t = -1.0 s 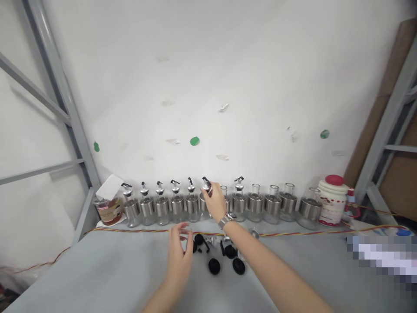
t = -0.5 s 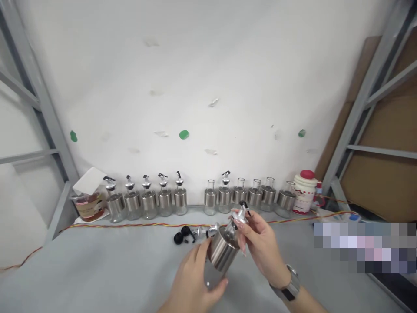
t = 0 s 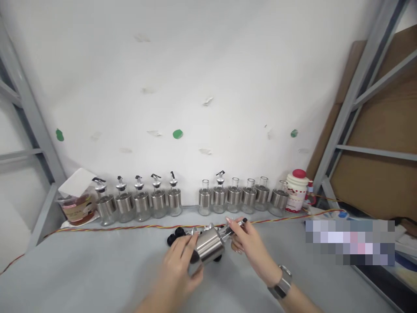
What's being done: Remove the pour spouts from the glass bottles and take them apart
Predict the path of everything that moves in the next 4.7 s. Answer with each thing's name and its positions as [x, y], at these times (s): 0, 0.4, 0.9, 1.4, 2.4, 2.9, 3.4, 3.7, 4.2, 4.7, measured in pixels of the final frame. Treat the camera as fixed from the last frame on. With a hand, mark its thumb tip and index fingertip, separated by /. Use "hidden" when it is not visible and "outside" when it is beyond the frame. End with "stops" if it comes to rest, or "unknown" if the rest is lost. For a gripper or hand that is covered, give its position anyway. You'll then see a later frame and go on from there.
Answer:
glass bottle with steel sleeve: [208, 246] [207, 245] [214, 258] [212, 256] [218, 261] [220, 268] [203, 247] [201, 243] [204, 243] [215, 249]
silver pour spout: [237, 226] [236, 223] [244, 221] [238, 221] [242, 217] [257, 207] [232, 235] [215, 253] hidden hidden
black round spout stopper: hidden hidden hidden hidden [239, 219] [254, 209] hidden hidden hidden hidden
left hand: [196, 262]/[201, 234] [196, 262]/[200, 235] [212, 283]/[210, 258] [213, 279]/[209, 264] [211, 273]/[209, 267] [214, 283]/[216, 272] [195, 255]/[201, 251] [193, 251]/[203, 249] [198, 250]/[202, 249] [195, 238]/[207, 244]
right hand: [229, 219]/[235, 227] [233, 219]/[233, 228] [235, 220]/[234, 225] [234, 221]/[240, 232] [245, 216]/[235, 215] [257, 207]/[250, 205] [218, 256]/[211, 254] [213, 263]/[206, 253] [218, 255]/[211, 247] [231, 213]/[224, 214]

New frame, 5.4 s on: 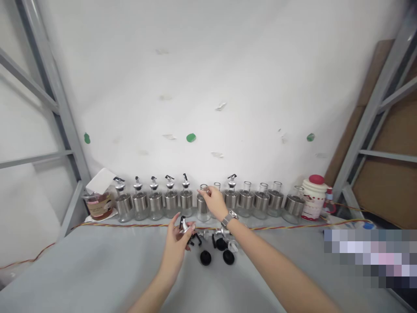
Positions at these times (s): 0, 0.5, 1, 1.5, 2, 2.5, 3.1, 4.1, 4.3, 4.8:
silver pour spout: [184, 227] [186, 228] [202, 235] [220, 253] [212, 250] [217, 255] [217, 253] [207, 245] [210, 245] [218, 248]
black round spout stopper: hidden hidden hidden hidden [206, 258] [208, 259] [210, 261] [202, 250] [204, 250] [212, 251]
left hand: [193, 224]/[179, 213] [194, 226]/[184, 215] [204, 239]/[197, 222] [225, 267]/[220, 239] [215, 260]/[217, 242] [216, 264]/[219, 241] [218, 260]/[221, 247] [208, 250]/[200, 226] [210, 253]/[203, 226] [214, 256]/[214, 251]
right hand: [200, 190]/[202, 194] [202, 195]/[202, 192] [226, 236]/[219, 229] [225, 241]/[224, 251] [228, 239]/[226, 250] [225, 244]/[227, 256] [223, 243]/[226, 256] [231, 230]/[226, 236] [225, 239]/[222, 251] [225, 234]/[227, 252]

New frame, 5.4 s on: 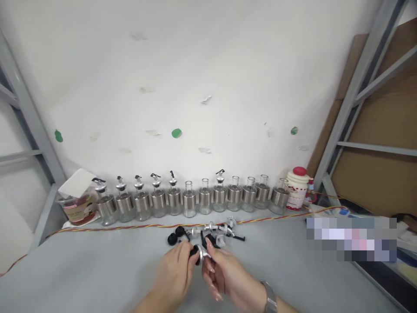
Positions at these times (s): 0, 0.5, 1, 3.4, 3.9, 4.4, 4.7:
silver pour spout: [201, 254] [198, 257] [195, 255] [209, 234] [201, 244] [199, 244] [204, 252]
black round spout stopper: [195, 252] [194, 256] hidden [178, 251] stops
left hand: [193, 255]/[195, 259] [192, 253]/[194, 262] [191, 239]/[196, 265] [184, 233]/[184, 234] [200, 254]/[203, 238] [195, 241]/[200, 246] [203, 247]/[207, 255]
right hand: [209, 238]/[210, 269] [209, 241]/[208, 275] [202, 254]/[207, 269] [212, 230]/[216, 248] [209, 238]/[208, 252] [208, 252]/[202, 229] [209, 249]/[201, 240]

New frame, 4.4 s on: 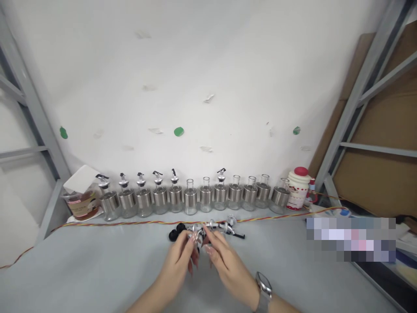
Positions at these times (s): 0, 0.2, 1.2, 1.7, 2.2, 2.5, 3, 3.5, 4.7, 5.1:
silver pour spout: [199, 240] [205, 248] [206, 257] [211, 271] [206, 275] [202, 273] [197, 265] [201, 266] [198, 263] [198, 268]
left hand: [196, 237]/[200, 242] [204, 243]/[207, 252] [206, 245]/[207, 256] [217, 280]/[217, 278] [219, 283]/[216, 275] [204, 271]/[204, 270] [195, 266]/[198, 241] [191, 267]/[203, 232] [195, 263]/[197, 236] [194, 263]/[197, 266]
right hand: [208, 248]/[203, 226] [210, 246]/[202, 236] [209, 244]/[209, 256] [208, 252]/[214, 258] [204, 257]/[210, 265] [203, 259]/[207, 262] [204, 258]/[202, 254] [206, 253]/[206, 264] stops

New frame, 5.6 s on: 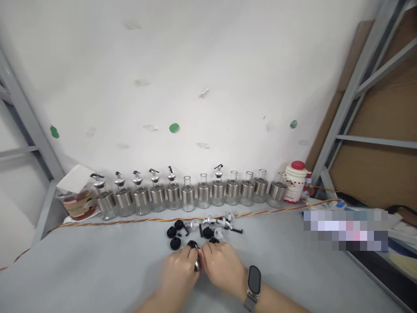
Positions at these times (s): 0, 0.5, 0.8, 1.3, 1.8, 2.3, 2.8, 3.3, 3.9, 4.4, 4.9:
silver pour spout: [197, 263] [199, 265] [198, 263] [200, 271] [200, 270] [186, 240] [183, 234] stops
glass bottle with steel sleeve: [218, 190] [218, 190] [218, 190] [218, 190] [218, 190] [218, 190] [218, 190] [218, 190] [217, 192] [219, 190] [203, 241]
silver pour spout: [218, 171] [218, 171] [218, 171] [218, 171] [218, 171] [218, 171] [218, 171] [218, 171] [218, 173] [226, 182] [228, 219]
left hand: [189, 255]/[194, 261] [193, 261]/[199, 262] [199, 269]/[204, 254] [202, 271]/[202, 276] [198, 265]/[200, 265] [195, 241]/[189, 243] [188, 236]/[186, 224] [191, 238]/[187, 220] [204, 266]/[210, 264] [203, 257]/[204, 231] [189, 252]/[196, 227]
right hand: [201, 252]/[203, 258] [203, 253]/[206, 258] [203, 253]/[206, 255] [201, 260]/[208, 261] [201, 258]/[204, 263] [215, 221]/[213, 229] [216, 220]/[217, 228] [216, 219]/[214, 220] [216, 177]/[220, 176] [217, 189]/[225, 189] [218, 218]/[223, 226]

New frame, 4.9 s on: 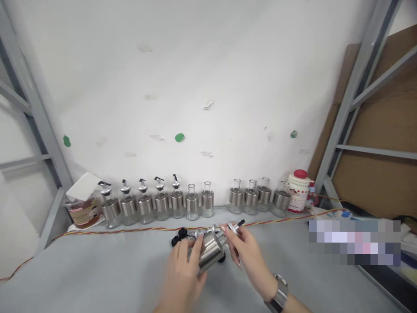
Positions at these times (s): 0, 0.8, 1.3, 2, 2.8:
glass bottle with steel sleeve: [210, 250] [214, 259] [212, 255] [219, 270] [204, 253]
silver pour spout: [235, 228] [242, 223] [242, 224] [244, 223] hidden
left hand: [195, 262]/[202, 236] [217, 283]/[211, 244] [212, 275]/[208, 240] [212, 269]/[218, 265] [196, 256]/[209, 251]
right hand: [224, 226]/[229, 235] [233, 226]/[227, 224] [231, 221]/[237, 234] [240, 219]/[234, 228] [217, 258]/[210, 241]

